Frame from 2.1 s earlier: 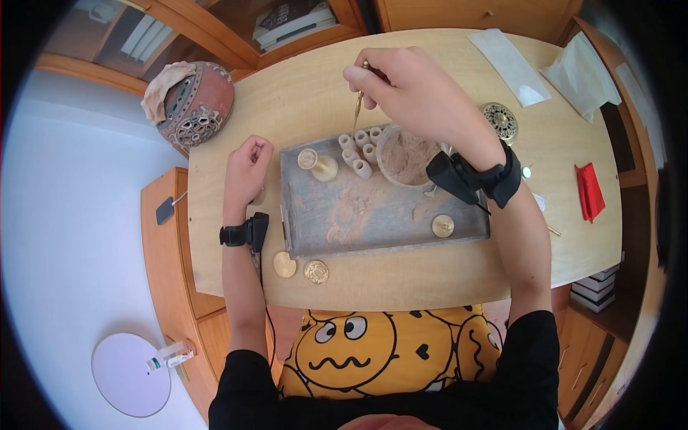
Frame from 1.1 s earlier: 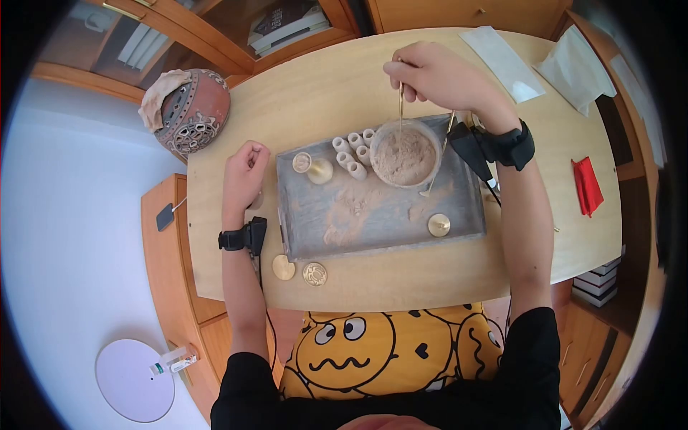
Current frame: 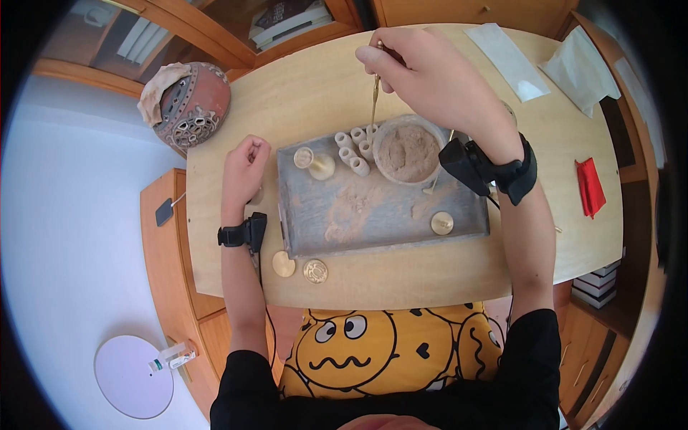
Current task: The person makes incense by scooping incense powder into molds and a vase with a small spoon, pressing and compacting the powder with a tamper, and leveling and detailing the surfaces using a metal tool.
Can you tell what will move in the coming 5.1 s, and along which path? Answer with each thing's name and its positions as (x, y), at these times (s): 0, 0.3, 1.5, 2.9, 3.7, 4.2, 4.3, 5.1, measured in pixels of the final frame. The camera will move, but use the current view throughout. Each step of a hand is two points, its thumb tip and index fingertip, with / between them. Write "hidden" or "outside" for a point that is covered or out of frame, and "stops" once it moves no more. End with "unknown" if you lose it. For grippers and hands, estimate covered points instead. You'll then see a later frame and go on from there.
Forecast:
long brass spoon: (376, 88) (402, 81) (400, 71) (412, 94) (398, 72) (387, 80) (385, 80) (401, 107)
right hand: (365, 53)/(385, 65) (385, 41)/(405, 56) (401, 25)/(409, 50) (400, 54)/(413, 78) (397, 30)/(407, 53) (377, 42)/(400, 56) (373, 43)/(398, 55) (385, 76)/(407, 93)

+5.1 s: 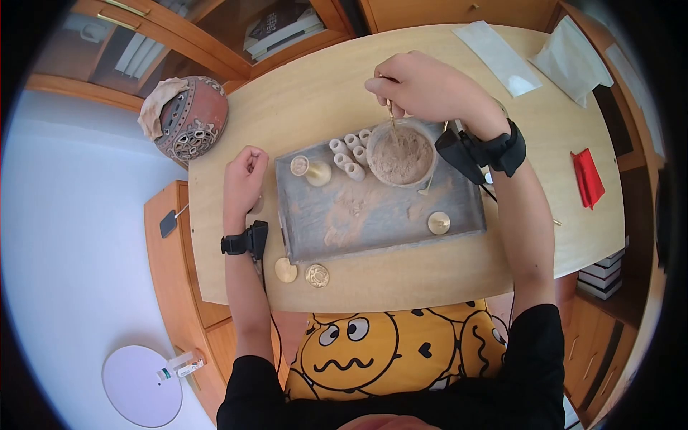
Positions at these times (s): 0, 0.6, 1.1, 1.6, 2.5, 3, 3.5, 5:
long brass spoon: (390, 111) (390, 82) (374, 85) (399, 86) (394, 87) (385, 80) (369, 88) (387, 76)
right hand: (373, 82)/(396, 97) (383, 37)/(395, 62) (361, 44)/(380, 60) (379, 42)/(403, 56) (384, 44)/(397, 70) (380, 37)/(394, 61) (353, 53)/(378, 59) (381, 34)/(398, 58)

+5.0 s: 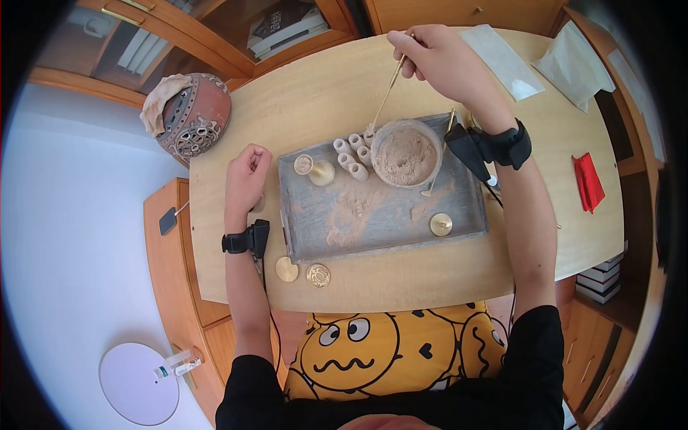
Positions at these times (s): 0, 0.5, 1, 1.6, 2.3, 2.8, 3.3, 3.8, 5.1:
long brass spoon: (393, 77) (384, 84) (409, 100) (406, 94) (389, 82) (409, 86) (407, 108) (402, 82) (399, 103)
right hand: (388, 35)/(404, 60) (371, 43)/(394, 62) (388, 62)/(414, 73) (392, 53)/(409, 78) (384, 39)/(399, 63) (389, 43)/(415, 58) (390, 67)/(410, 90) (397, 38)/(410, 64) (381, 68)/(404, 83)

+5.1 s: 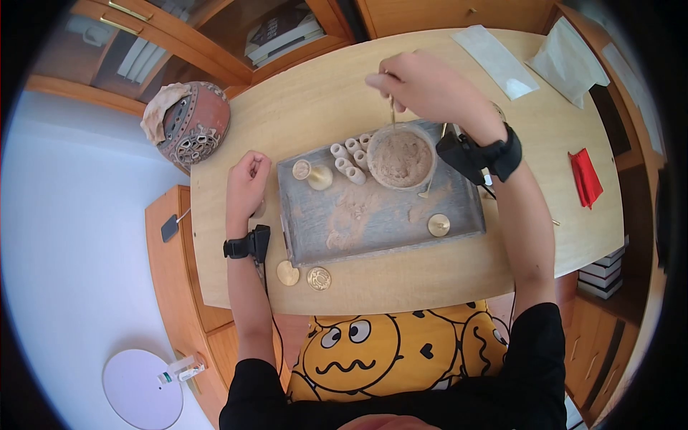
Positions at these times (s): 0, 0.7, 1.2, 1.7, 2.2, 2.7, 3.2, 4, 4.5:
long brass spoon: (392, 106) (395, 96) (377, 95) (367, 100) (389, 114) (399, 106) (385, 93) (363, 109) (387, 118)
right hand: (373, 72)/(397, 86) (384, 51)/(400, 77) (368, 52)/(384, 76) (346, 65)/(376, 75) (369, 80)/(395, 97) (382, 65)/(402, 87) (377, 49)/(393, 75) (344, 74)/(373, 80) (368, 84)/(394, 91)

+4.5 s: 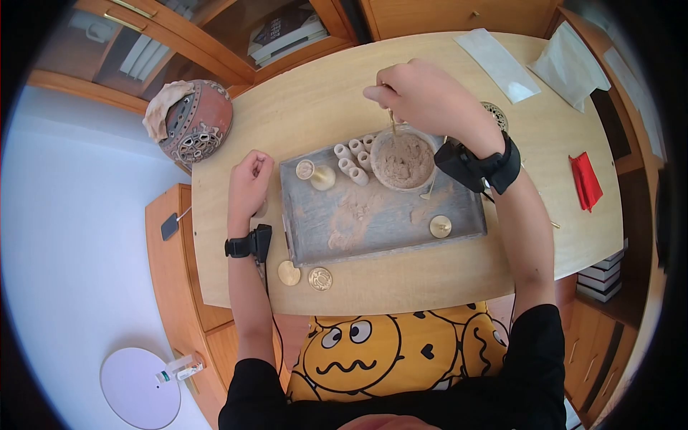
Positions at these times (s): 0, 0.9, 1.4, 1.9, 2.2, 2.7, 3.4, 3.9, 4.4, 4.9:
long brass spoon: (391, 119) (376, 104) (363, 115) (357, 122) (394, 114) (389, 123) (397, 107) (366, 100) (350, 112) (402, 99)
right hand: (373, 86)/(398, 93) (367, 61)/(387, 85) (346, 78)/(370, 94) (333, 99)/(360, 97) (372, 79)/(396, 82) (372, 98)/(394, 109) (381, 69)/(398, 91) (358, 67)/(372, 90) (337, 90)/(363, 104) (381, 63)/(406, 78)

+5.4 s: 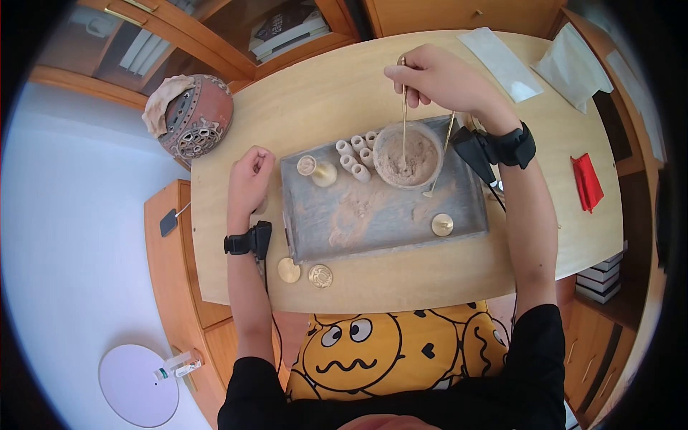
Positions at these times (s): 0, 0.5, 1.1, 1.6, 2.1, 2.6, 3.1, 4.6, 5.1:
long brass spoon: (404, 109) (385, 91) (385, 91) (401, 114) (395, 91) (376, 89) (364, 98) (368, 95) (359, 99)
right hand: (386, 73)/(406, 93) (377, 52)/(390, 77) (369, 60)/(391, 75) (384, 84)/(401, 105) (388, 54)/(398, 79) (372, 56)/(384, 76) (350, 73)/(378, 80) (366, 59)/(376, 81) (349, 74)/(371, 82)

